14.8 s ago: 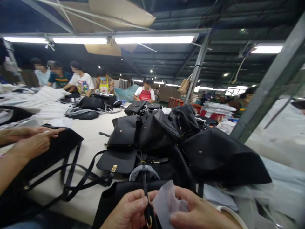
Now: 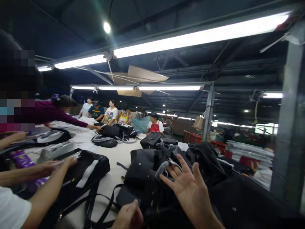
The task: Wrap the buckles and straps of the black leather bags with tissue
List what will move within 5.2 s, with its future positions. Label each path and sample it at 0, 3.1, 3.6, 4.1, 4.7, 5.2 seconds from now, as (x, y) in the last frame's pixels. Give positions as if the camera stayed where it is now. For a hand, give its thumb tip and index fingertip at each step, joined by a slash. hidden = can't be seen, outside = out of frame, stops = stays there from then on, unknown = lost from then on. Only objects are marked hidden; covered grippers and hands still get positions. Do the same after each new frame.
black leather backpack with wrapped handle: (164, 200) hidden hidden (177, 212) (171, 216) (170, 214)
small white tissue piece: hidden hidden hidden outside (163, 228) (159, 227)
right hand: (197, 159)/(177, 152) outside outside (200, 225)/(204, 228) (161, 216)/(161, 217) (160, 214)/(161, 209)

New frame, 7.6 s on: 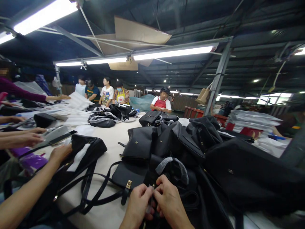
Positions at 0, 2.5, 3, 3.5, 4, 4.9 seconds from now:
black leather backpack with wrapped handle: (167, 194) hidden hidden (165, 202) (167, 201) (167, 199)
right hand: (155, 192)/(155, 187) outside outside outside (161, 193)/(164, 200) (160, 197)/(159, 203)

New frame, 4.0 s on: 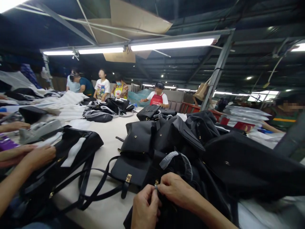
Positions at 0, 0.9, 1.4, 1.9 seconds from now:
left hand: (159, 188)/(160, 200) (159, 187)/(156, 187) (159, 192)/(152, 183) (162, 193)/(158, 204)
right hand: (162, 187)/(167, 194) (162, 190)/(161, 197) (160, 192)/(171, 199) (157, 188)/(169, 201)

